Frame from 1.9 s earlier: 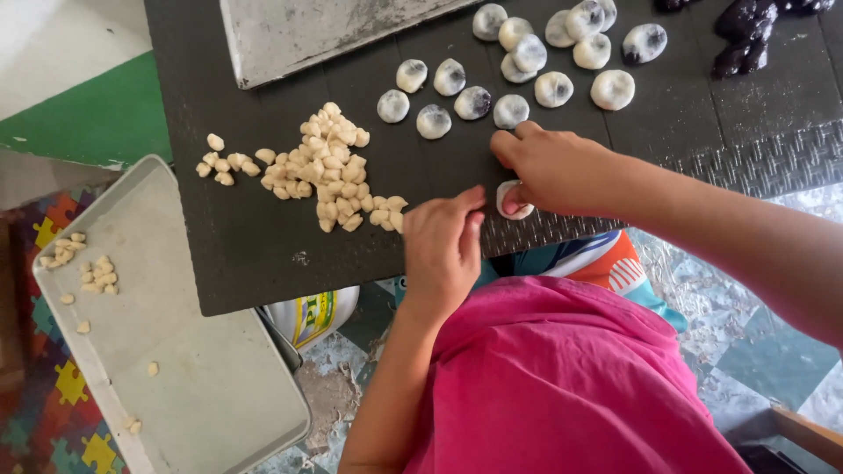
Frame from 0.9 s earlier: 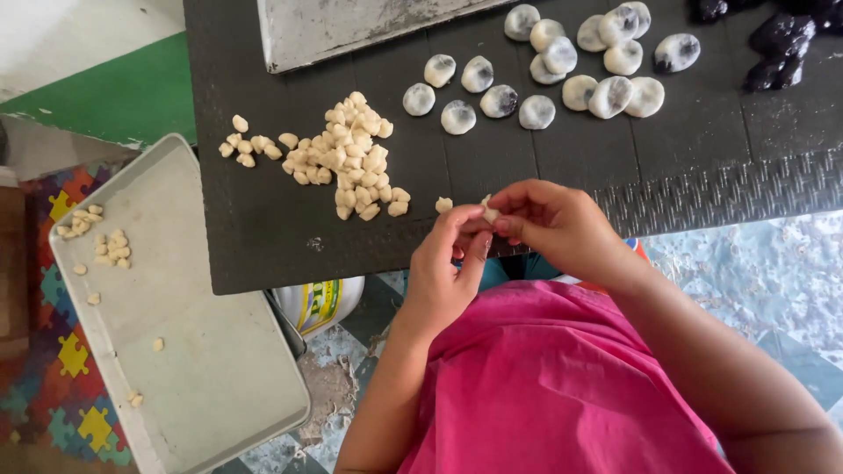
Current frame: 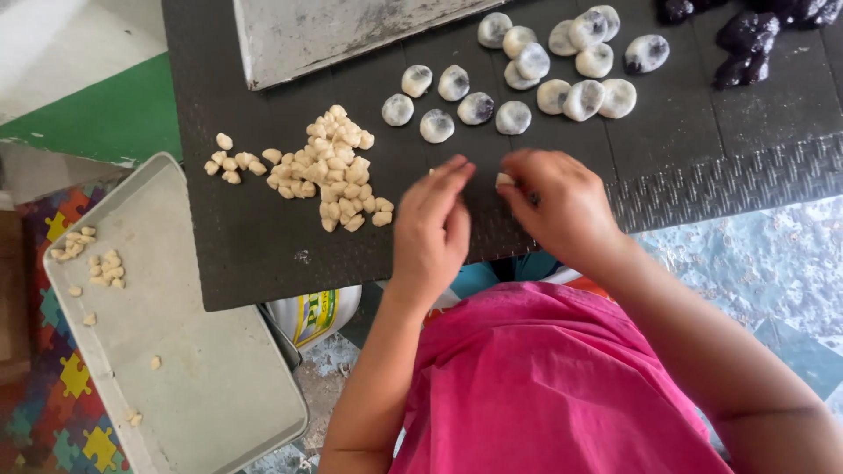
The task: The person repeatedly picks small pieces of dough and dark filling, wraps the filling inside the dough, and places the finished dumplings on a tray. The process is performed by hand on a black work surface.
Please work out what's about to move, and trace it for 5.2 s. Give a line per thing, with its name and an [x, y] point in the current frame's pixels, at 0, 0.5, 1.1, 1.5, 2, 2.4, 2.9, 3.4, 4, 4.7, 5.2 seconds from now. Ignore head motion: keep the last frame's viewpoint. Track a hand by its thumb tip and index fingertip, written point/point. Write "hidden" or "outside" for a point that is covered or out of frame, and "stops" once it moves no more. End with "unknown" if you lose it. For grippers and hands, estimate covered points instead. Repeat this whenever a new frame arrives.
dumpling dough piece: [506, 180] [511, 192] [509, 192] [509, 193] [505, 199] [512, 195] [511, 190] [512, 200] [542, 168] [662, 96] [662, 96]
dumpling dough piece: [432, 171] [432, 171] [432, 171] [432, 171] [432, 171] [432, 171] [432, 171] [432, 171] [448, 185] [487, 188] [514, 191]
dark purple filling lump: hidden hidden [800, 55] [542, 178] [526, 187] [513, 196] hidden hidden hidden hidden hidden
left hand: [455, 195]/[473, 168] [523, 235]/[500, 178] [518, 239]/[512, 197] [504, 194]/[499, 188] [506, 208]/[502, 184] [513, 216]/[495, 183] [517, 205]/[519, 193] [469, 198]/[463, 160] [455, 190]/[446, 164] [497, 210]/[501, 174] [534, 252]/[512, 189]
right hand: [502, 183]/[503, 161] [531, 199]/[522, 161] [810, 69]/[817, 41] [540, 187]/[545, 162] [504, 202]/[510, 187] [517, 196]/[517, 184] [534, 185]/[521, 177] [506, 205]/[508, 163] [553, 180]/[544, 169] [506, 196]/[501, 190] [646, 119]/[631, 119]

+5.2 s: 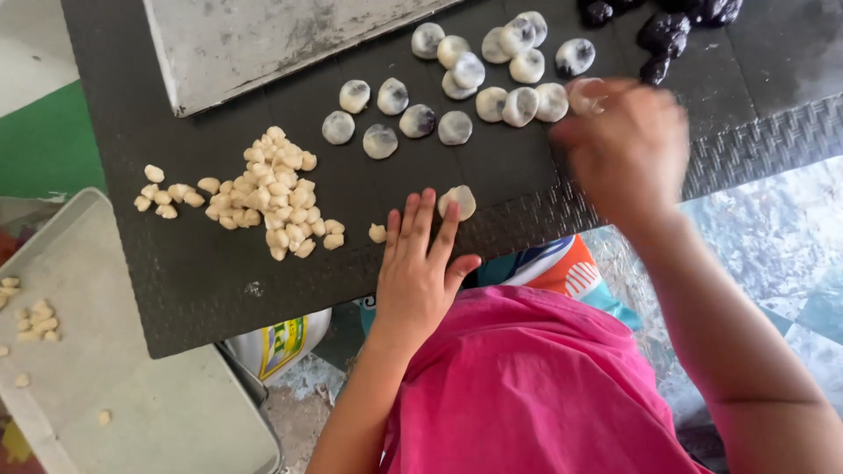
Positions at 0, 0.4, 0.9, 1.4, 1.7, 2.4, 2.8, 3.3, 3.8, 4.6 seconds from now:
dumpling dough piece: [457, 203] [455, 204] [458, 220] [464, 220] [454, 198] [456, 207] [453, 208] [478, 126] [462, 104] [462, 104]
dumpling dough piece: [377, 233] [377, 233] [377, 233] [377, 233] [377, 233] [377, 233] [397, 227] [422, 219] [448, 211] [452, 204]
dark purple filling lump: [653, 70] [619, 91] [461, 208] [461, 223] hidden hidden hidden hidden hidden hidden
dark purple filling lump: hidden hidden hidden hidden hidden hidden hidden hidden [660, 53] [666, 29]
left hand: [485, 260]/[455, 201] [478, 255]/[467, 217] [455, 217]/[449, 206] [451, 225]/[446, 201] [476, 216]/[454, 179] [437, 202]/[435, 175] [407, 221]/[409, 212] [394, 236]/[379, 212] [466, 251]/[445, 197] [467, 260]/[454, 208]
right hand: [576, 119]/[562, 121] [607, 110]/[616, 71] [472, 210]/[465, 196] [461, 223]/[463, 200] [464, 193]/[464, 188] [451, 200]/[454, 178] [456, 205]/[446, 174] [466, 127]/[463, 122] [453, 241]/[447, 215] [668, 45]/[682, 15]

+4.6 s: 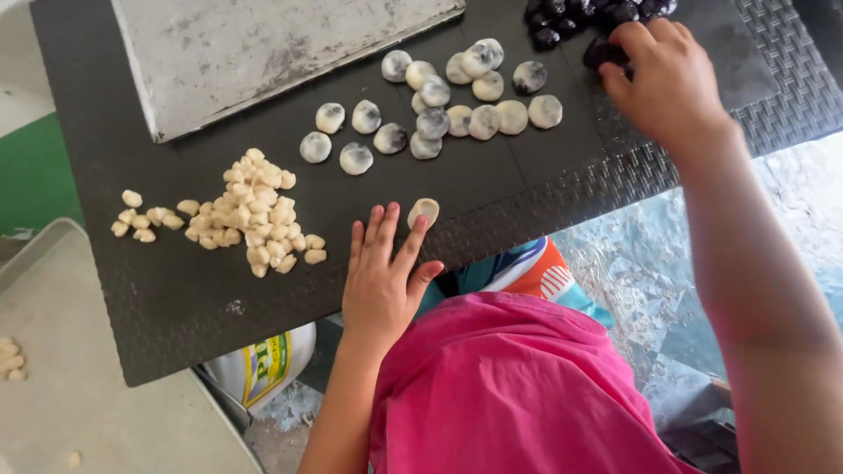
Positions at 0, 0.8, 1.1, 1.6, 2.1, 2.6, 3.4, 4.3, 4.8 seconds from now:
dumpling dough piece: [423, 213] [424, 213] [420, 218] [421, 199] [421, 209] [428, 219] [464, 64] stops
dumpling dough piece: [315, 255] [315, 255] [315, 255] [315, 255] [315, 255] [315, 255] [407, 216] [420, 219] [421, 218]
dark purple filling lump: [603, 54] [418, 217] hidden hidden hidden hidden hidden hidden hidden
dark purple filling lump: hidden [592, 52] [592, 52] [592, 52] [592, 52] [592, 52] [592, 52] [600, 49] [623, 62]
left hand: [441, 267]/[426, 218] [411, 208]/[408, 209] [412, 225]/[406, 216] [426, 212]/[410, 195] [419, 216]/[410, 196] [401, 233]/[391, 203] [401, 232]/[397, 207] [446, 269]/[432, 221] [440, 264]/[431, 224]
right hand: [609, 68]/[619, 42] [441, 225]/[431, 221] [417, 221]/[422, 210] [426, 202]/[425, 203] [432, 208]/[415, 196] [414, 229]/[407, 188] [416, 219]/[414, 212] [615, 51]/[600, 32] [621, 68]/[625, 54]

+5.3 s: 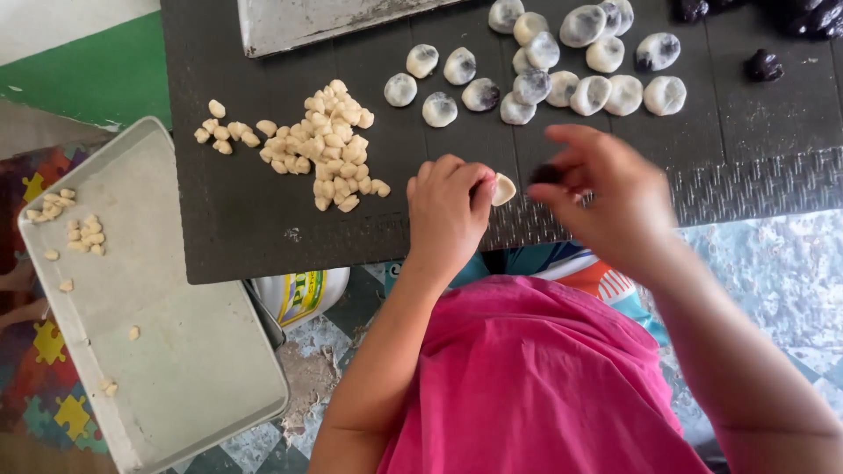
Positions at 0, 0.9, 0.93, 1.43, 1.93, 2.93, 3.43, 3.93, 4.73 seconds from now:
dumpling dough piece: [501, 190] [508, 196] [507, 192] [497, 195] [488, 197] hidden hidden hidden [449, 45]
dark purple filling lump: [545, 176] [494, 205] [492, 202] hidden hidden hidden hidden hidden hidden
left hand: [489, 181]/[487, 188] [489, 202]/[492, 179] [488, 205]/[490, 175] [480, 203]/[482, 189] [492, 213]/[470, 181] [419, 161]/[411, 168] unknown
right hand: [538, 192]/[552, 136] [519, 196]/[514, 170] [521, 192]/[517, 168] [506, 203]/[494, 185] [476, 198]/[479, 169] unknown

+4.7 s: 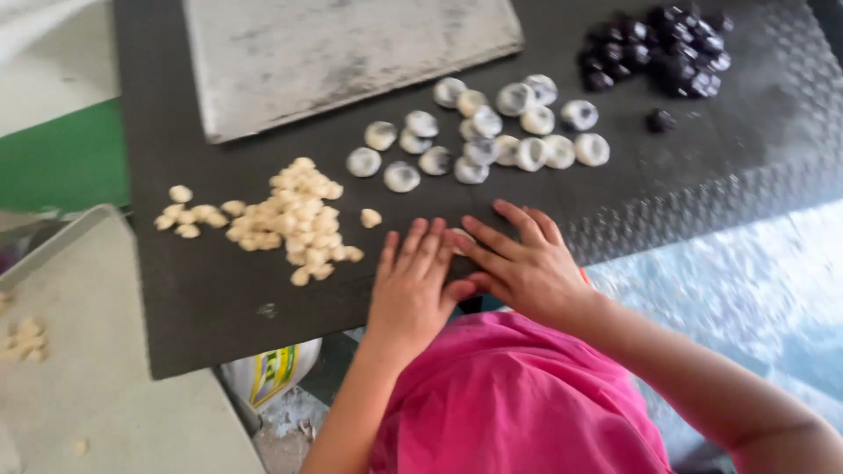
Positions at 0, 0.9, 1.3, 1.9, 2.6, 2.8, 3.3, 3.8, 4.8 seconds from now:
dumpling dough piece: [460, 241] [453, 255] [448, 251] [452, 241] [450, 255] [451, 253] [449, 255] [437, 144] [437, 144]
dumpling dough piece: [371, 217] [371, 217] [371, 217] [371, 217] [371, 217] [371, 217] [396, 227] [424, 237] [446, 250]
dark purple filling lump: [661, 121] [454, 242] [444, 255] [447, 241] hidden hidden hidden hidden hidden
left hand: [478, 286]/[454, 232] [446, 246]/[441, 246] [454, 265]/[440, 241] [447, 257]/[430, 232] [439, 254]/[435, 240] [399, 244]/[405, 223] [386, 249]/[383, 233] [424, 268]/[415, 234] [457, 300]/[442, 253]
right hand: [467, 272]/[461, 240] [458, 248]/[457, 236] [449, 256]/[445, 226] [454, 246]/[455, 236] [453, 253]/[445, 240] [432, 260]/[434, 218] [444, 266]/[438, 246] [433, 247]/[433, 244] [672, 111]/[689, 80]

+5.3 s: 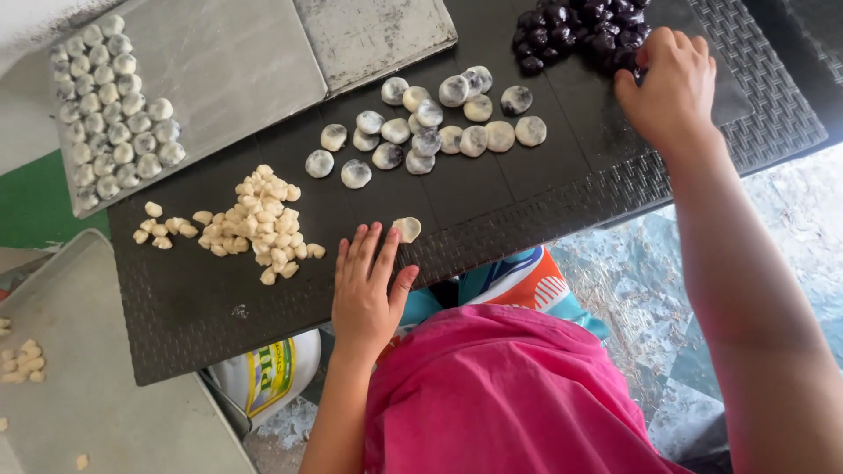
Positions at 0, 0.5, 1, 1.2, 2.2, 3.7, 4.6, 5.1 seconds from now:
dumpling dough piece: [407, 229] [405, 229] [400, 230] [395, 235] hidden [383, 90] stops
dumpling dough piece: hidden hidden hidden hidden hidden [397, 230] [448, 192] [450, 199]
dark purple filling lump: [634, 66] [515, 159] [402, 226] hidden hidden hidden hidden hidden
metal tray of dumplings: [184, 82] [184, 82] [184, 82] [184, 82] [184, 82] [184, 82] [184, 82] [261, 42]
left hand: [414, 269]/[397, 230] [405, 244]/[398, 227] [403, 243]/[389, 222] [390, 241]/[385, 229] [401, 241]/[391, 230] [340, 249]/[342, 237] outside [152, 175]/[147, 177]
right hand: [627, 72]/[647, 61] [512, 170]/[514, 140] [400, 233]/[394, 210] [393, 241]/[395, 225] [405, 233]/[391, 219] [396, 238]/[390, 220] [454, 200]/[453, 174] [448, 203]/[445, 180]

